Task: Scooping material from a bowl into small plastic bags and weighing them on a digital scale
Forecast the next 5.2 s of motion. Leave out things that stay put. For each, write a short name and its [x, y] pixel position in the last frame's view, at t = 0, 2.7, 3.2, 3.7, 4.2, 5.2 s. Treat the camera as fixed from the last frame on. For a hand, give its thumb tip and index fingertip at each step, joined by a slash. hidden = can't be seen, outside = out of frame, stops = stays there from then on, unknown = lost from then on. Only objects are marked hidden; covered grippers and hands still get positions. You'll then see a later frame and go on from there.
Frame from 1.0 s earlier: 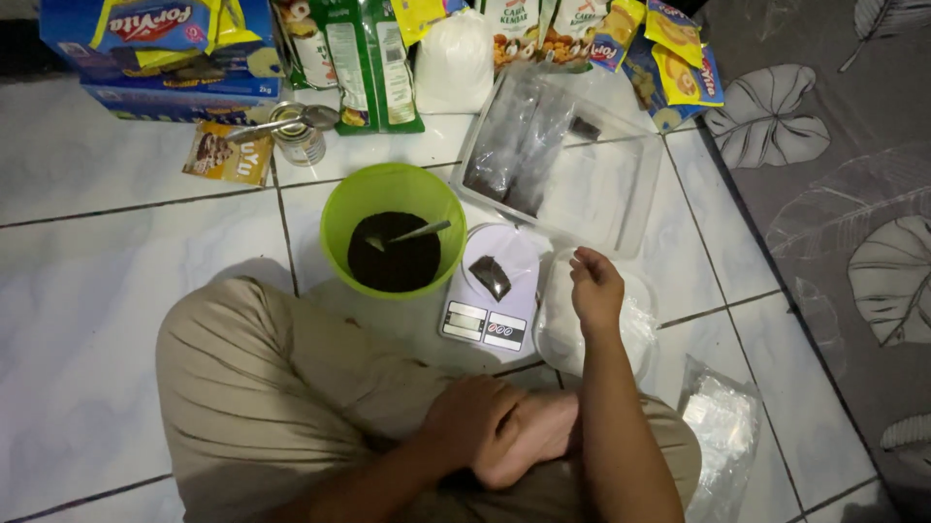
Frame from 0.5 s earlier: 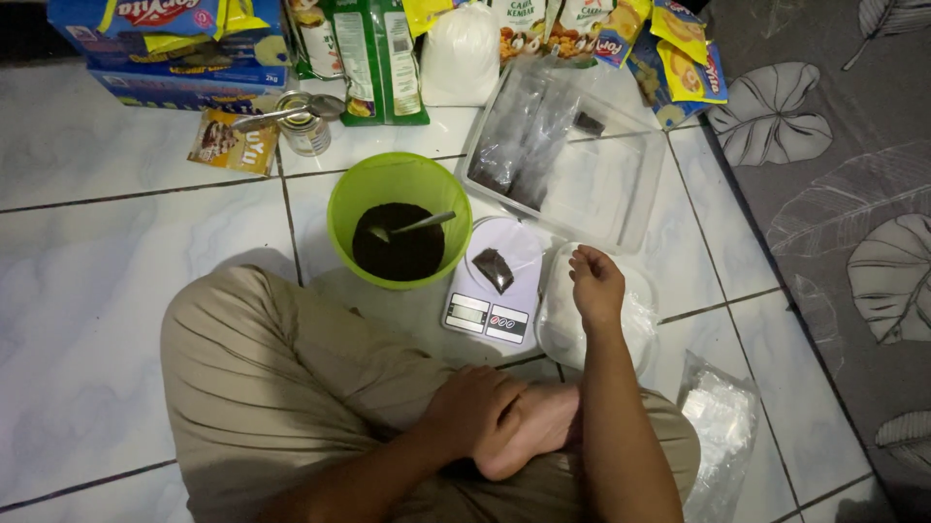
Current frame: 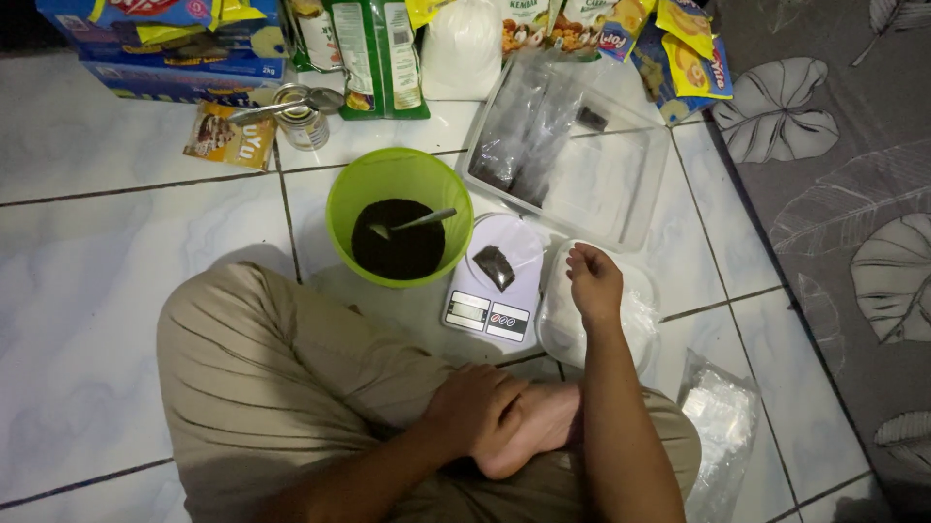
small clear plastic bag: hidden [585, 298] [601, 332] [488, 355] [493, 372] [474, 368]
left hand: [518, 413]/[523, 392] [512, 426]/[516, 402] [512, 381]/[516, 360] [468, 344]/[452, 329] [486, 391]/[483, 357] [480, 384]/[480, 364]
right hand: [575, 256]/[573, 248] [585, 306]/[597, 315] [614, 329]/[615, 332] [502, 371]/[507, 345] [516, 373]/[525, 357] [504, 374]/[482, 383]

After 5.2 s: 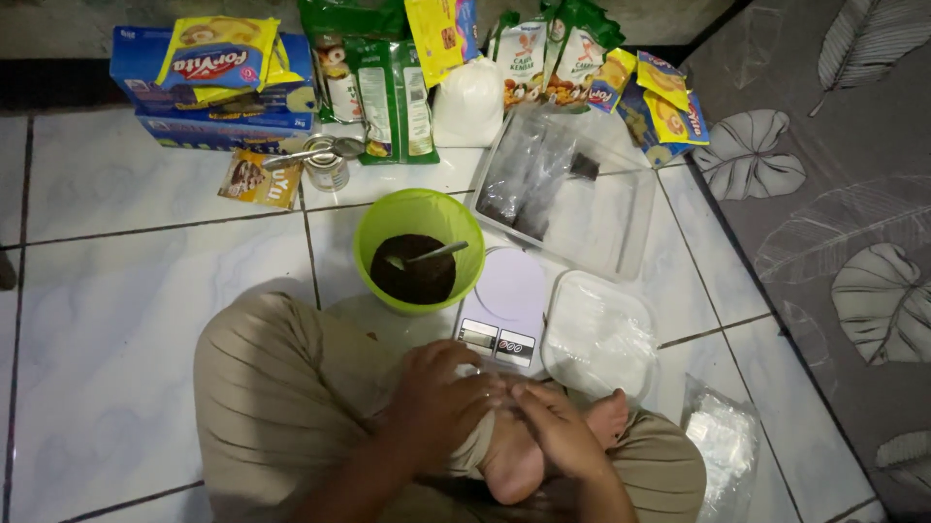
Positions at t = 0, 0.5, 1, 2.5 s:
small clear plastic bag: [487, 381] [467, 349] hidden [389, 263]
left hand: [494, 392]/[494, 374] [443, 345]/[446, 348] [328, 293]/[326, 286] [366, 273]/[369, 265]
right hand: [514, 387]/[494, 397] [548, 340]/[494, 343] [444, 266]/[439, 264] [473, 244]/[462, 251]

